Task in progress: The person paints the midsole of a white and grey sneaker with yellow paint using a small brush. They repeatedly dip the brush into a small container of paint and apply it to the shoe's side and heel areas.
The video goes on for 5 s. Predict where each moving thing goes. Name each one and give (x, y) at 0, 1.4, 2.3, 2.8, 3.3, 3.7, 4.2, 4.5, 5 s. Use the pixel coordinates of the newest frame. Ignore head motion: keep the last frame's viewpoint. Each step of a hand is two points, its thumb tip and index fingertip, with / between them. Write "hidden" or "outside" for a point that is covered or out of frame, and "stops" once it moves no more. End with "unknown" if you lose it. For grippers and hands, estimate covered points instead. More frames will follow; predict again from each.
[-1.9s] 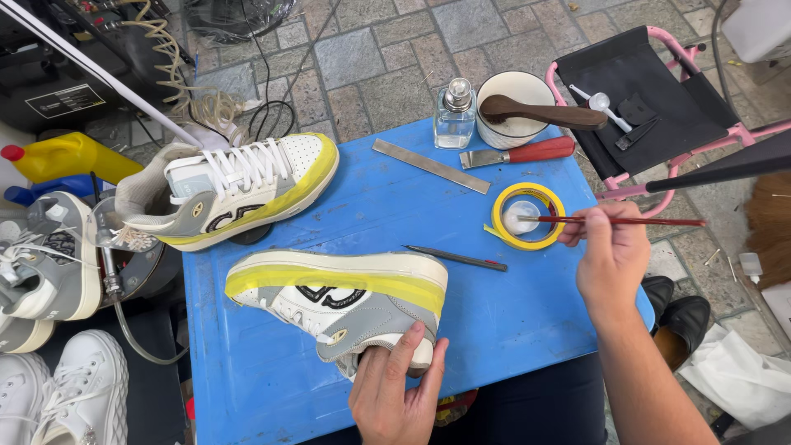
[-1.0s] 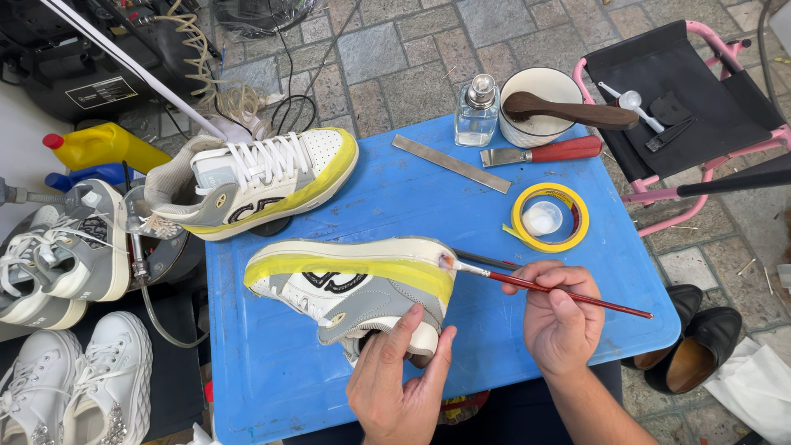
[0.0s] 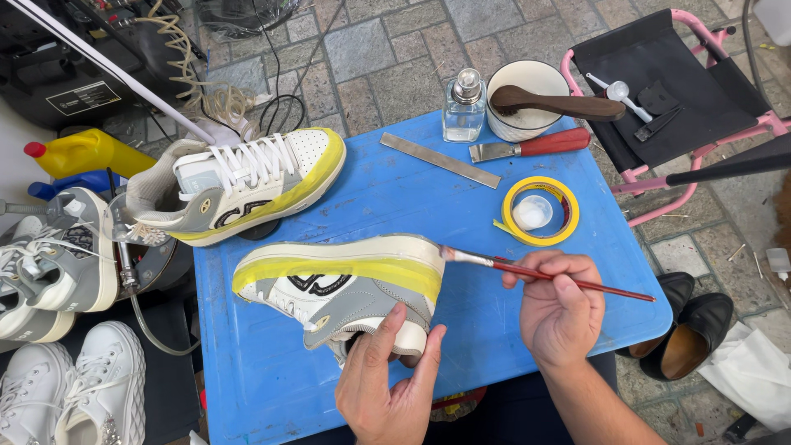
white and grey sneaker with yellow tape: (342, 289) (317, 351) (291, 322) (304, 312) (303, 307) (307, 304) (307, 302) (305, 302) (300, 303)
red-handled paintbrush: (546, 276) (627, 237) (642, 218) (631, 237) (510, 282) (491, 305) (482, 294) (491, 321) (496, 342)
left hand: (441, 329)/(397, 302) (403, 393)/(387, 354) (397, 336)/(369, 304) (369, 329)/(334, 316) (370, 292)/(341, 281) (370, 290)/(342, 277) (369, 287)/(340, 273) (366, 285)/(338, 270) (359, 282)/(340, 260)
right hand: (563, 277)/(549, 275) (610, 227)/(605, 223) (630, 208)/(621, 212) (644, 232)/(631, 239) (512, 276)/(499, 274) (482, 301)/(476, 294) (471, 290)/(463, 284) (481, 315)/(472, 306) (490, 332)/(483, 322)

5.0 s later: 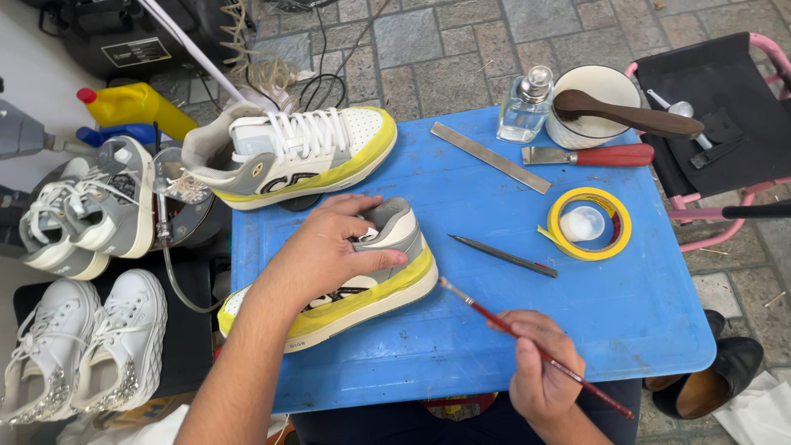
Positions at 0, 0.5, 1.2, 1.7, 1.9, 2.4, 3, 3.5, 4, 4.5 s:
white and grey sneaker with yellow tape: (336, 282) (334, 277) (332, 275) (337, 272) (340, 268) (341, 277) (338, 262) (334, 280) stops
red-handled paintbrush: (531, 346) (522, 296) (511, 340) (646, 303) (685, 258) (660, 241) (691, 239) (533, 256) (495, 291) (507, 309)
left hand: (399, 269)/(379, 244) (400, 267)/(380, 242) (398, 260)/(381, 237) (401, 252)/(366, 222) (400, 244)/(344, 199) (374, 257)/(344, 229) (368, 250)/(328, 233) stops
right hand: (526, 335)/(520, 324) (518, 292)/(509, 283) (501, 333)/(493, 318) (640, 294)/(635, 291) (703, 259)/(700, 266) (637, 233)/(640, 231) (705, 233)/(690, 245) (535, 252)/(523, 248) (481, 283)/(480, 272) (485, 295)/(482, 285)

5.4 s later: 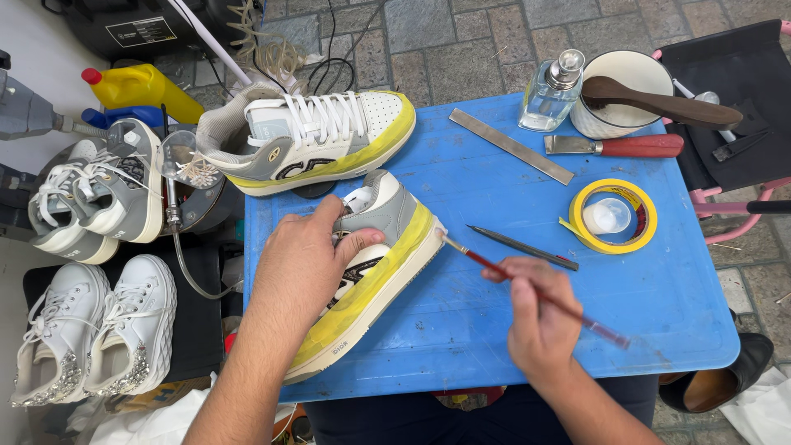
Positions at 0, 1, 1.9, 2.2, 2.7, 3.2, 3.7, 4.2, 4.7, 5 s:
white and grey sneaker with yellow tape: (350, 271) (350, 272) (354, 268) (353, 268) (352, 282) (375, 295) (384, 286) (378, 287) (363, 287) (363, 285)
red-handled paintbrush: (530, 288) (542, 285) (510, 335) (503, 353) (652, 292) (736, 267) (712, 237) (711, 255) (544, 274) (497, 320)
left hand: (384, 240)/(341, 223) (384, 240)/(341, 224) (378, 233)/(344, 219) (378, 232)/(342, 222) (366, 259)/(345, 239) (378, 272)/(353, 239) (425, 290)/(351, 230) (409, 265)/(330, 201) (375, 248)/(330, 205) (375, 248)/(333, 206)
right hand: (520, 280)/(514, 269) (533, 279)/(526, 268) (493, 321)/(498, 310) (486, 337)/(486, 323) (654, 288)/(648, 284) (715, 250)/(709, 251) (702, 224)/(691, 227) (724, 251)/(698, 263) (538, 270)/(532, 261) (480, 307)/(484, 296)

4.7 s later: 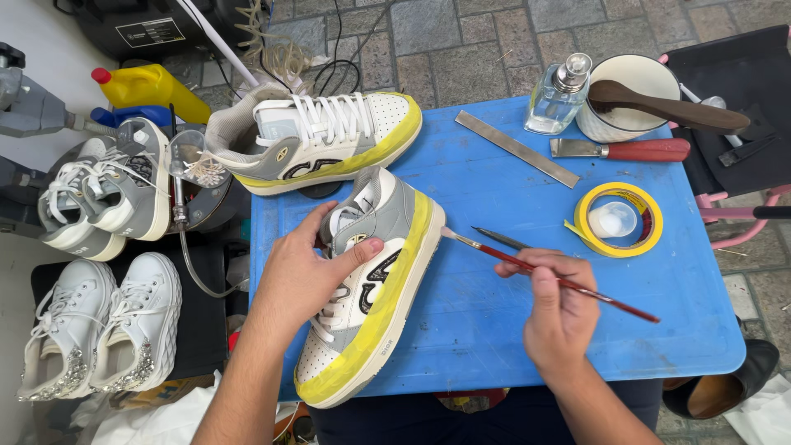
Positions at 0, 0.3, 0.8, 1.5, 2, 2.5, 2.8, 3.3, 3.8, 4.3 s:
red-handled paintbrush: (549, 276) (501, 321) (510, 327) (523, 313) (514, 316) (488, 350) (502, 315) (491, 358) (502, 362) (510, 363)
right hand: (542, 272)/(537, 263) (485, 308)/(489, 297) (492, 311)/(496, 298) (507, 303)/(508, 291) (501, 310)/(500, 296) (469, 335)/(472, 323) (486, 308)/(489, 296) (478, 349)/(480, 337) (488, 346)/(486, 332) (494, 353)/(490, 339)

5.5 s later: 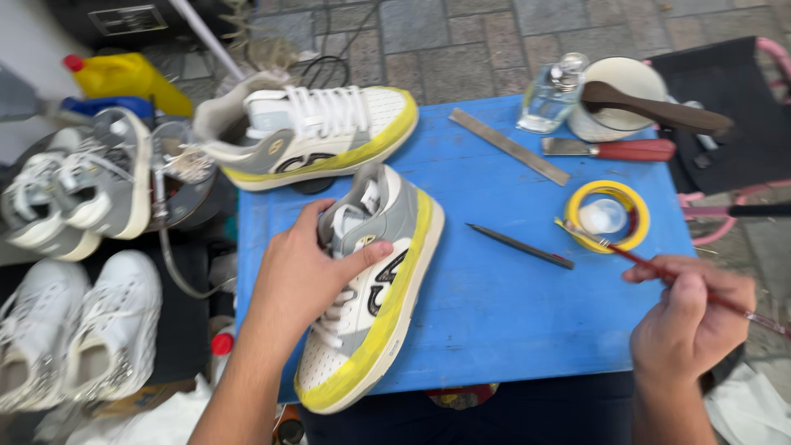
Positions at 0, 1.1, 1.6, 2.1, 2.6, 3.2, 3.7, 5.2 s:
white and grey sneaker with yellow tape: (368, 287) (401, 283) (400, 277) stops
red-handled paintbrush: (677, 281) (681, 273) (540, 366) (541, 365) (520, 404) (532, 384) (515, 409) (551, 358)
left hand: (388, 253)/(331, 210) (421, 267)/(331, 199) (413, 253)/(335, 202) (412, 254)/(334, 202) stops
right hand: (692, 276)/(682, 283) (701, 276)/(684, 282) (525, 355)/(524, 342) (527, 358)/(523, 342) (519, 400)/(517, 386) (535, 391)/(530, 375) (506, 408)/(510, 398) (543, 354)/(535, 341)

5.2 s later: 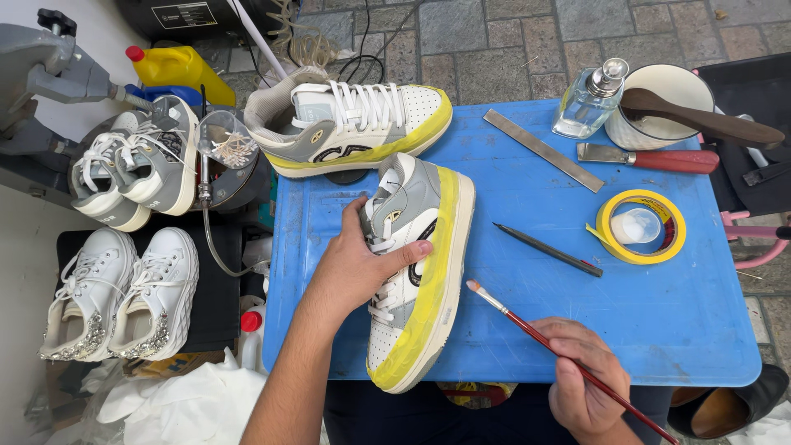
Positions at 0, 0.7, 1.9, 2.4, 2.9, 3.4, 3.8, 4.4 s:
white and grey sneaker with yellow tape: (418, 271) (418, 270) (405, 292) (422, 306) (417, 293) (389, 283) stops
red-handled paintbrush: (570, 362) (571, 360) (721, 252) (738, 236) (690, 270) (591, 284) (596, 289) (560, 262)
left hand: (429, 249)/(360, 198) (427, 251)/(360, 199) (442, 272)/(355, 214) (436, 294)/(383, 227) (421, 261)/(394, 236) (372, 273)/(339, 259) stops
right hand: (562, 359)/(554, 344) (562, 357)/(553, 343) (701, 242)/(704, 242) (759, 229)/(744, 243) (729, 275)/(705, 287) (594, 282)/(580, 276) (591, 283)/(577, 279) (558, 260)/(544, 256)

